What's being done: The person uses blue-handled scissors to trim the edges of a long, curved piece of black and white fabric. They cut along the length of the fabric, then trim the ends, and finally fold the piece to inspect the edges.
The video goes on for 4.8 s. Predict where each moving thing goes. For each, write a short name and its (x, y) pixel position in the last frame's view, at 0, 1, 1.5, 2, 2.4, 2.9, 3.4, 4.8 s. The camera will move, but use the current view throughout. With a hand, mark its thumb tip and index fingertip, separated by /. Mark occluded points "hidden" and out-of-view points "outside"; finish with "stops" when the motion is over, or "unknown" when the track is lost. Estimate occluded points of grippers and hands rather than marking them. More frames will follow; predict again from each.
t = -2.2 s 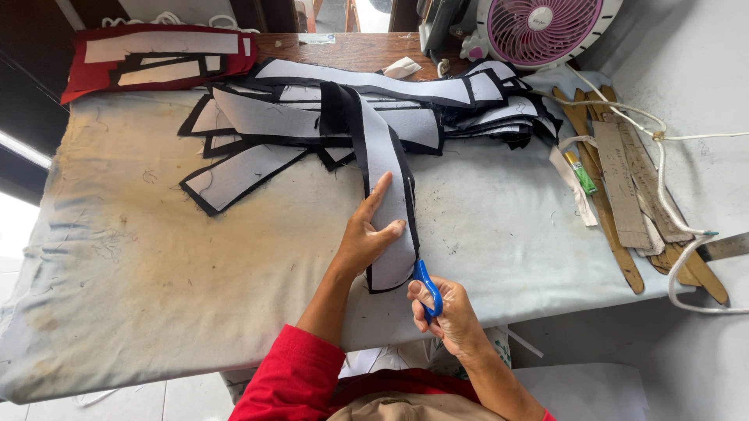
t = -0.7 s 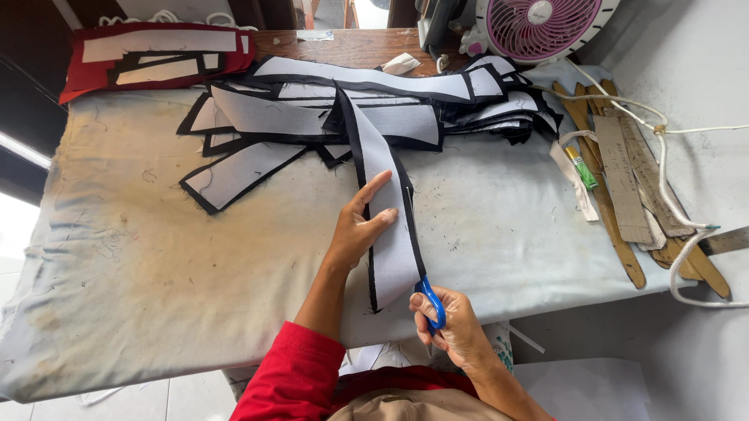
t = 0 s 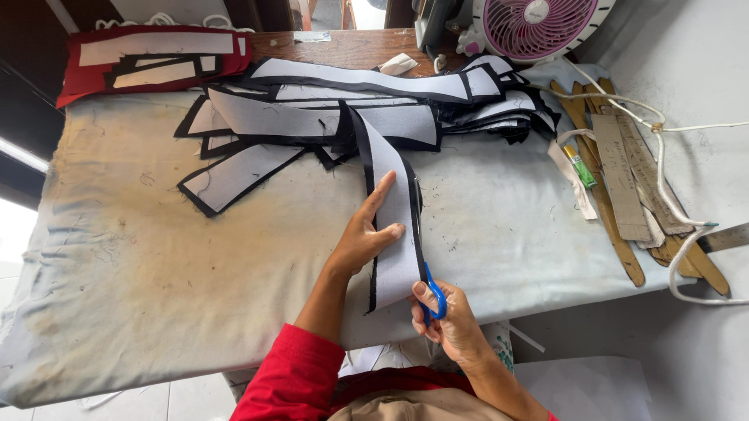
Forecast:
blue-handled scissors: (427, 275) (436, 290) (430, 292) (431, 292) (436, 278) (433, 281) (430, 255) (417, 238)
long curved black and white fabric piece: (392, 205) (396, 217) (393, 212) (392, 213) (399, 222) (399, 224) (398, 241) (390, 235)
left hand: (399, 227)/(393, 174) (399, 219)/(393, 165) (397, 221)/(388, 167) (397, 224)/(387, 168) (405, 233)/(397, 173) (404, 231)/(394, 172) (400, 198)/(410, 152) (394, 193)/(368, 143)
right hand: (414, 285)/(417, 300) (418, 292)/(420, 304) (412, 294)/(416, 308) (413, 292)/(414, 305) (419, 277)/(412, 292) (416, 281)/(415, 297) (422, 280)/(426, 293) (405, 252)/(407, 262)

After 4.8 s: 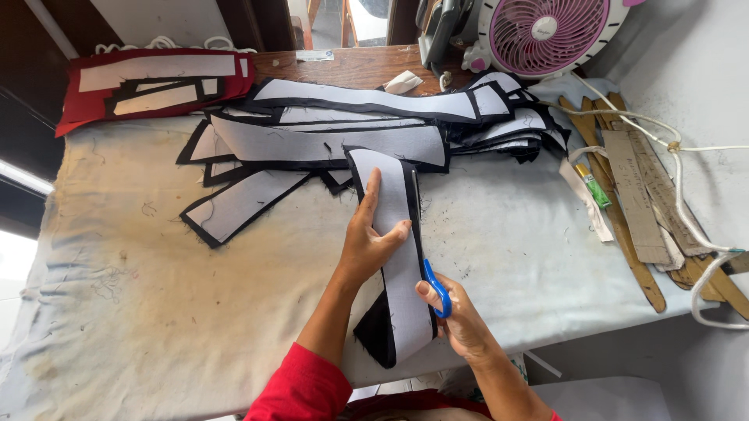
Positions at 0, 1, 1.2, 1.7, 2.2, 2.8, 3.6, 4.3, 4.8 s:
blue-handled scissors: (428, 269) (425, 270) (425, 270) (430, 286) (429, 279) (428, 281) (430, 279) (436, 267) (438, 264)
long curved black and white fabric piece: (400, 267) (398, 265) (398, 265) (397, 265) (401, 270) (399, 270) (402, 277) (407, 280) (410, 282)
left hand: (405, 224)/(376, 172) (402, 223)/(374, 171) (403, 222)/(374, 171) (384, 223)/(378, 167) (389, 229)/(381, 171) (389, 217)/(379, 173) (392, 222)/(380, 170) (400, 231)/(393, 177) (404, 233)/(399, 177)
right hand: (417, 285)/(419, 294) (411, 287)/(429, 305) (411, 288)/(429, 306) (416, 303)/(427, 312) (418, 296)/(423, 306) (414, 299)/(427, 314) (414, 294)/(433, 310) (421, 286)/(427, 297) (422, 284)/(429, 295)

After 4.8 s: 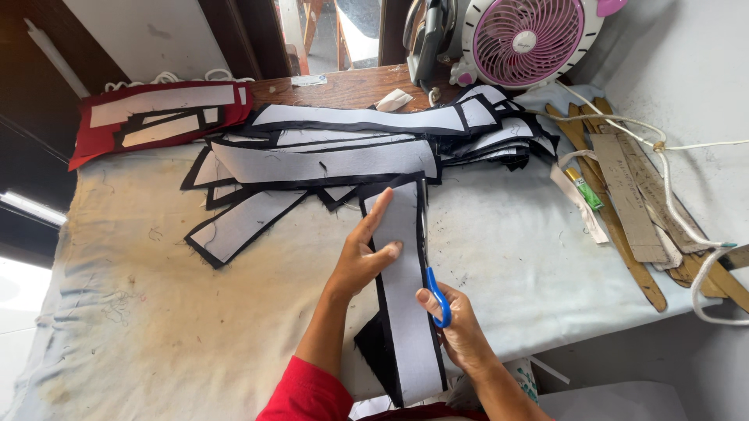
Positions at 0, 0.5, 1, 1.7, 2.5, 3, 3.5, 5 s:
blue-handled scissors: (431, 274) (431, 273) (437, 268) (451, 260) (515, 231) (515, 231) (515, 231) (513, 306)
long curved black and white fabric piece: (405, 292) (405, 294) (407, 296) (410, 298) (372, 279) (197, 187) (334, 242) (330, 245)
long thin black fabric offcut: hidden hidden hidden (432, 247) (432, 247) (405, 295) (375, 346) hidden
left hand: (397, 245)/(389, 192) (399, 248)/(393, 194) (402, 251)/(400, 197) (400, 250)/(399, 196) (338, 216)/(335, 213) (81, 110)/(77, 105) (442, 221)/(443, 204) (420, 253)/(415, 262)
right hand: (418, 294)/(426, 305) (419, 293)/(428, 305) (422, 289)/(432, 300) (438, 288)/(437, 292) (461, 224)/(468, 216) (395, 328)/(388, 327) (436, 370)/(426, 363) (524, 354)/(505, 343)

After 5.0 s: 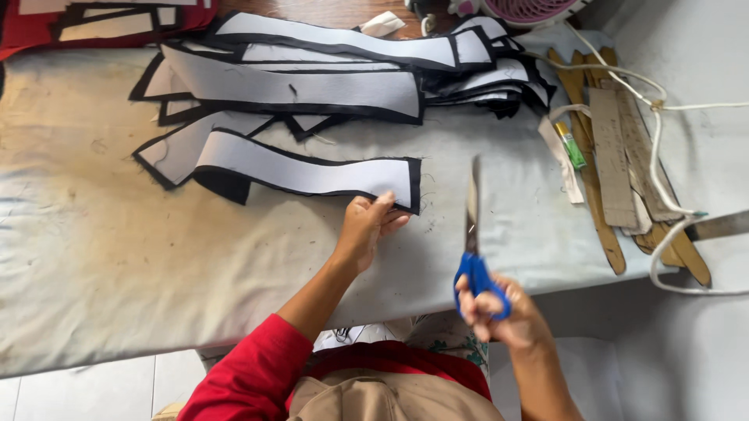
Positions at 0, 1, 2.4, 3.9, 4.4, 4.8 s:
blue-handled scissors: (472, 250) (430, 284) (435, 285) (459, 186) stops
left hand: (388, 192)/(382, 201) (383, 183)/(393, 191) (385, 186)/(387, 199) (407, 199)/(406, 210) stops
right hand: (477, 297)/(461, 287) (436, 320)/(435, 323) (439, 321)/(445, 329) (421, 210)/(425, 207) (425, 202)/(423, 206) (434, 200)/(428, 205)

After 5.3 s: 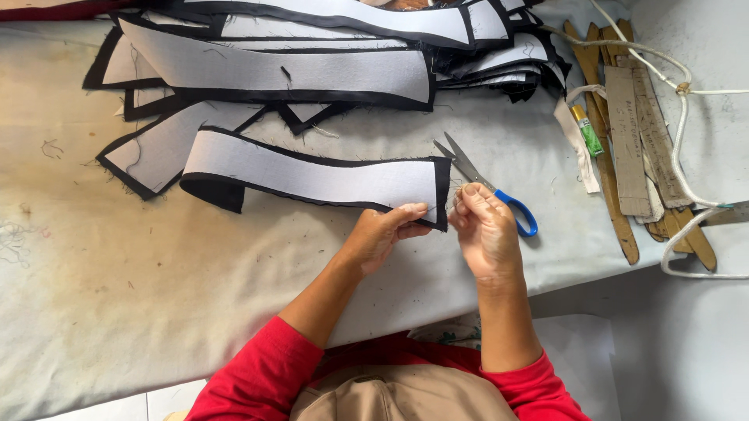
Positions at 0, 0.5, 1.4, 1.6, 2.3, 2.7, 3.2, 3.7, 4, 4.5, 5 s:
blue-handled scissors: (486, 186) (486, 186) (522, 251) (467, 265) (438, 262) stops
long curved black and white fabric piece: (298, 180) (300, 178) (295, 179) (285, 180) (283, 183) stops
left hand: (425, 207)/(426, 210) (429, 208)/(432, 215) (412, 180)/(427, 189) (396, 170)/(409, 168) (400, 174)/(411, 175) (403, 178)/(413, 179) (404, 180)/(413, 181) (404, 180)/(413, 176) (405, 181)/(413, 176) (411, 188)/(415, 180) (418, 193)/(418, 194)
right hand: (468, 185)/(462, 191) (512, 196)/(506, 203) (535, 280)/(521, 280) (492, 303)/(462, 297) (441, 298)/(432, 290) (441, 294)/(431, 289) (447, 295)/(431, 289) (447, 298)/(427, 285) (444, 293)/(428, 285) (435, 294)/(430, 294) (433, 291)/(430, 292)

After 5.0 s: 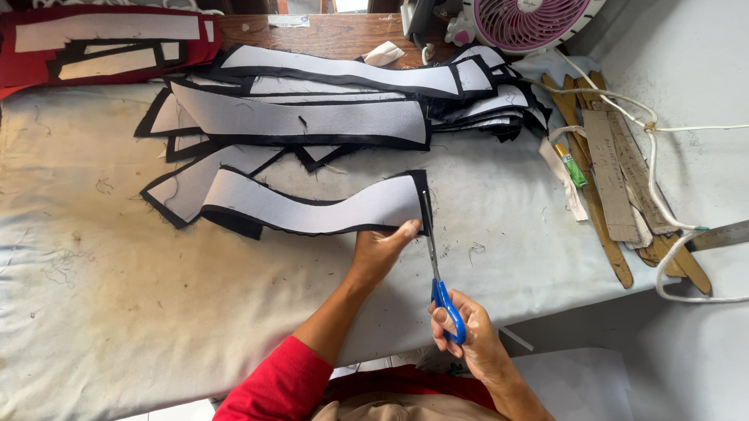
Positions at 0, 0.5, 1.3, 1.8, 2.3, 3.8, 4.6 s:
blue-handled scissors: (437, 277) (436, 278) (437, 274) (435, 275) (436, 272) (440, 270) (514, 214)
left hand: (416, 221)/(417, 222) (417, 223)/(423, 224) (423, 232)/(418, 246) (419, 229)/(424, 235) (424, 234)/(417, 248) (422, 238)/(418, 248) (404, 211)/(392, 205)
right hand: (434, 311)/(432, 314) (431, 311)/(431, 318) (433, 306)/(430, 310) (429, 306)/(432, 316) (430, 303)/(431, 312) (436, 298)/(437, 309) (418, 214)/(421, 212)

